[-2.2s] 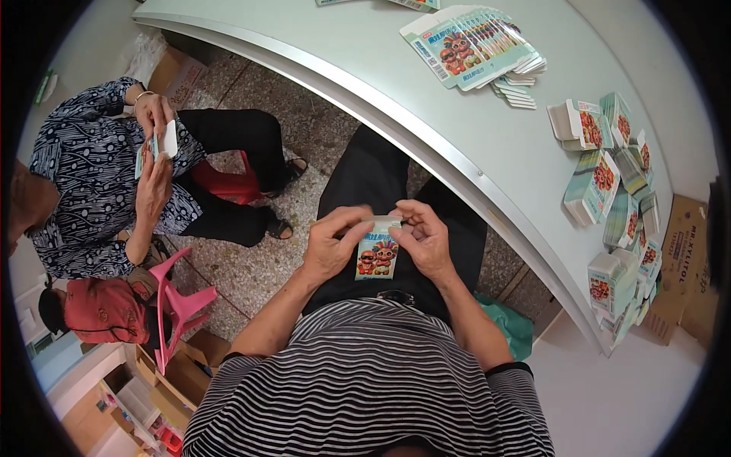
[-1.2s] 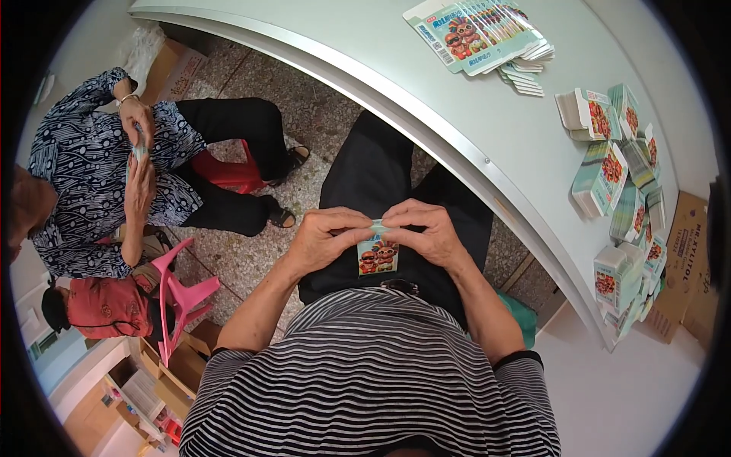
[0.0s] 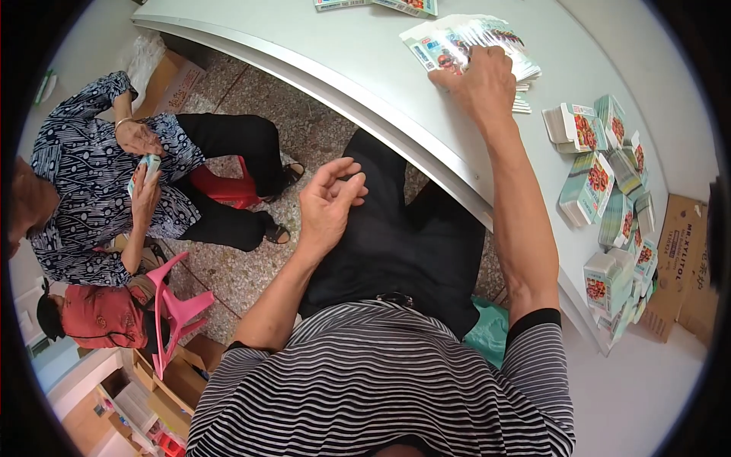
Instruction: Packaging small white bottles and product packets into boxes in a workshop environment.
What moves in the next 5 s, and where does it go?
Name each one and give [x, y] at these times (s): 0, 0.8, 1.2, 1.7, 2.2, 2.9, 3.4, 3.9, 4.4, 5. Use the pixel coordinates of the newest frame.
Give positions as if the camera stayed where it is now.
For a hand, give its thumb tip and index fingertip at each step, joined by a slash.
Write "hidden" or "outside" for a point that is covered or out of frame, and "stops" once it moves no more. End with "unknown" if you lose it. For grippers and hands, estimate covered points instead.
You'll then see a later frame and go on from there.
mint green cartoon paper box: [443, 53] [361, 215] [359, 252] [362, 219] [371, 246] [381, 250] [382, 254] [380, 256] [377, 252] hidden
left hand: [359, 178]/[352, 159] [322, 249]/[393, 187] [316, 283]/[395, 239] [354, 216]/[347, 186] [361, 242]/[359, 225] [370, 243]/[374, 229] [369, 235]/[372, 227] [367, 232]/[372, 228] [361, 238]/[364, 227] [354, 190]/[355, 179]
right hand: [441, 69]/[478, 47] [404, 199]/[370, 194] [384, 253]/[347, 222] [370, 226]/[373, 206] [381, 242]/[380, 226] [396, 240]/[397, 233] [398, 231]/[394, 225] [394, 230]/[387, 227] [385, 247]/[380, 225] [436, 69]/[470, 49]

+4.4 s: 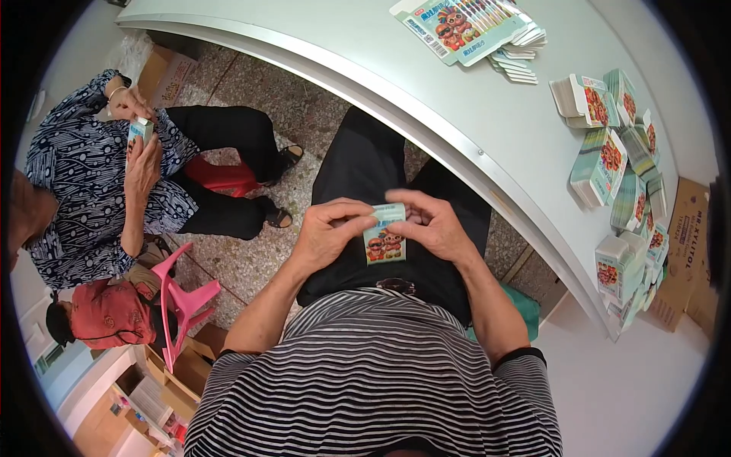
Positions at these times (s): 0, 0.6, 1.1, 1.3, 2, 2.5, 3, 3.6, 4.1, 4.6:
mint green cartoon paper box: [444, 29] [439, 24] [377, 116] [357, 180] [365, 238] [374, 202] [373, 236] [370, 240] stops
left hand: [368, 221]/[370, 210] [359, 172]/[359, 160] [355, 174]/[349, 104] [350, 219]/[392, 131] [326, 265]/[413, 224] [365, 199]/[359, 173] [366, 226]/[365, 208] [360, 214]/[363, 206] [353, 213]/[359, 206] [353, 218]/[355, 200]
right hand: [394, 230]/[388, 207] [441, 43]/[476, 23] [414, 104]/[418, 93] [394, 174]/[374, 161] [384, 253]/[359, 212] [382, 209]/[390, 183] [392, 231]/[390, 212] [393, 212]/[385, 206] [386, 213]/[378, 207] [382, 221]/[378, 205]

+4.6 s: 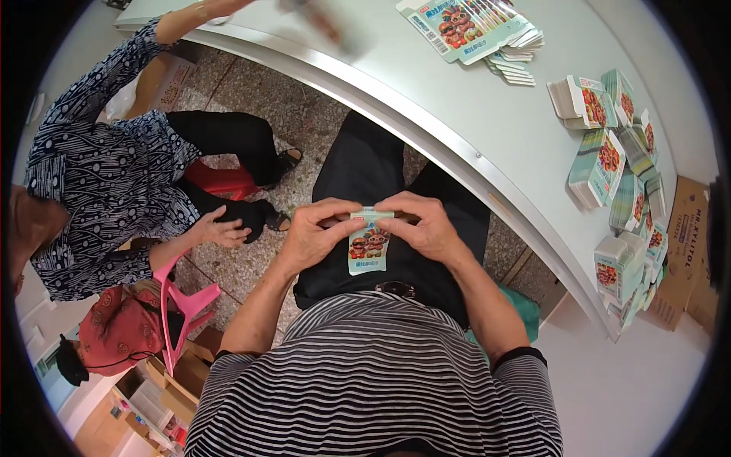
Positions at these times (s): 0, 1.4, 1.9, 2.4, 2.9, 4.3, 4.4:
mint green cartoon paper box: [448, 27] [446, 16] [414, 33] [414, 30] [445, 17] [371, 200] [371, 199]
left hand: [356, 224]/[357, 206] [364, 156]/[362, 143] [371, 156]/[369, 144] [358, 156]/[360, 145] [349, 152]/[349, 143] [368, 201]/[364, 159] [363, 193]/[351, 162]
right hand: [384, 226]/[380, 210] [463, 18]/[474, 6] [402, 40]/[446, 24] [401, 48]/[448, 31] [440, 20]/[453, 28] [385, 200]/[373, 196] [385, 199]/[378, 191]

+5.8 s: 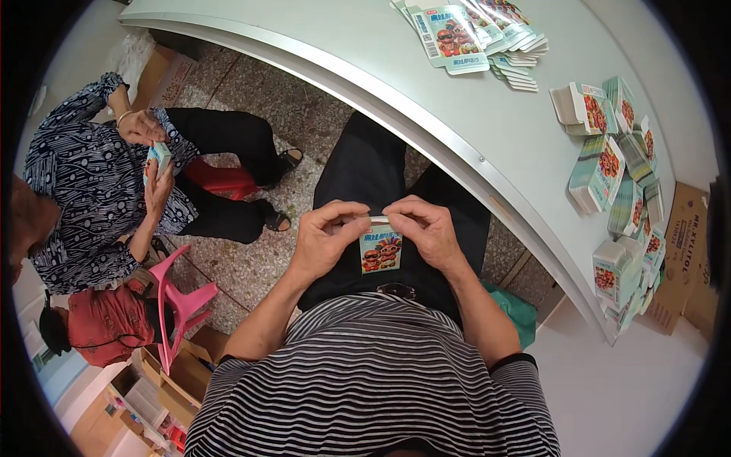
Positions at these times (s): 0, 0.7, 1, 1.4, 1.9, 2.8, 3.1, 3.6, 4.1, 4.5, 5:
mint green cartoon paper box: [380, 246] [380, 248] [402, 202] hidden hidden hidden hidden hidden hidden hidden hidden
mint green cartoon paper box: hidden hidden hidden [452, 22] [431, 18] [359, 216] [368, 190] [358, 192] [365, 222] [366, 237] [362, 249]
left hand: [364, 225]/[367, 214] [367, 241]/[369, 225] [353, 209]/[353, 186] [375, 210]/[373, 197] [374, 207]/[372, 195] [316, 244]/[387, 196] [367, 187]/[366, 148] [353, 187]/[343, 162] [368, 217]/[358, 194] [356, 213]/[357, 201] [354, 218]/[357, 208]
right hand: [395, 220]/[389, 216] [394, 234]/[388, 223] [422, 170]/[423, 158] [488, 2]/[503, 0] [434, 35]/[461, 26] [386, 219]/[353, 200] [387, 196]/[368, 191] [373, 202]/[379, 176] [386, 212]/[388, 193] [390, 211]/[391, 199] [384, 206]/[378, 204]

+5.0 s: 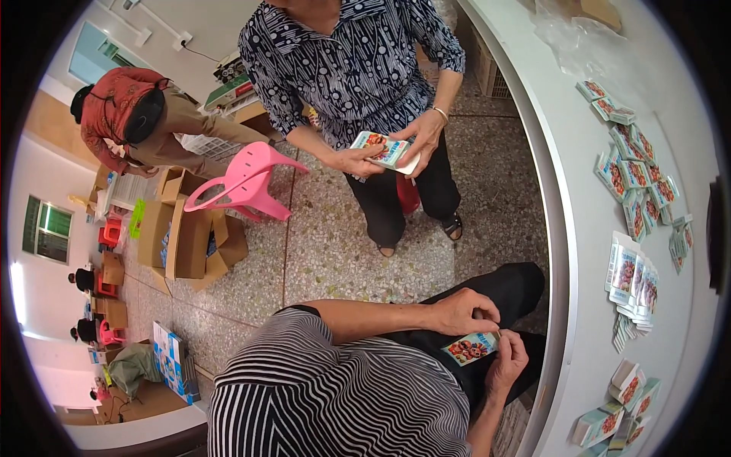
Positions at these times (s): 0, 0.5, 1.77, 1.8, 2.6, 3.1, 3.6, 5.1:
mint green cartoon paper box: [621, 270] [621, 270] [621, 255] [623, 255] [512, 331] [515, 318] [492, 321] [478, 351]
left hand: [492, 328]/[496, 323] [486, 330]/[490, 329] [504, 305]/[507, 296] [506, 304]/[509, 293] [510, 338]/[542, 337] [523, 311]/[535, 289] [494, 313]/[506, 295] [480, 339]/[487, 335]
right hand: [503, 337]/[501, 332] [496, 339]/[494, 334] [615, 264]/[630, 274] [617, 264]/[630, 274] [526, 344]/[508, 313] [520, 326]/[517, 313] [500, 326]/[519, 313] [490, 356]/[496, 347]

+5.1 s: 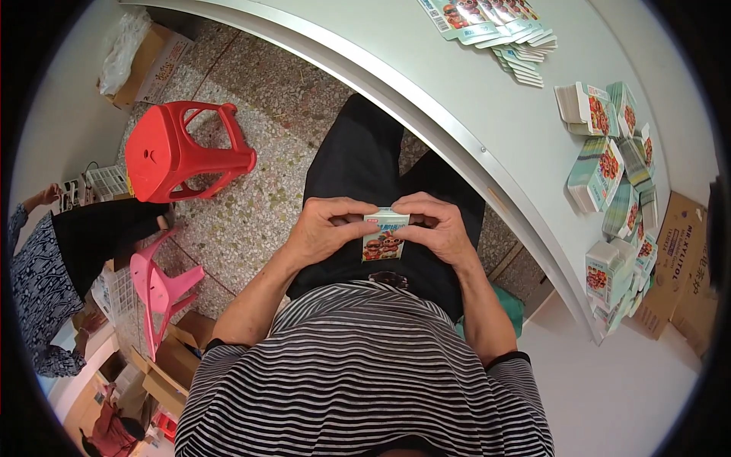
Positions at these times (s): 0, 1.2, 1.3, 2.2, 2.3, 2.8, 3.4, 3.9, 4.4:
mint green cartoon paper box: [452, 14] [439, 8] [445, 7] [356, 226] [357, 228] [360, 192] [366, 224] [368, 238] [366, 232]
left hand: [371, 228]/[375, 216] [367, 178]/[365, 167] [367, 178]/[364, 166] [312, 251]/[389, 204] [311, 252]/[391, 206] [355, 183]/[346, 154] [355, 209]/[354, 203] [363, 215]/[364, 201] [357, 206]/[361, 201]
right hand: [400, 229]/[396, 216] [440, 25]/[481, 12] [445, 18]/[478, 10] [389, 224]/[345, 209] [386, 225]/[346, 201] [379, 198]/[379, 173] [388, 211]/[389, 205] [389, 216]/[387, 208] [383, 206]/[379, 203]

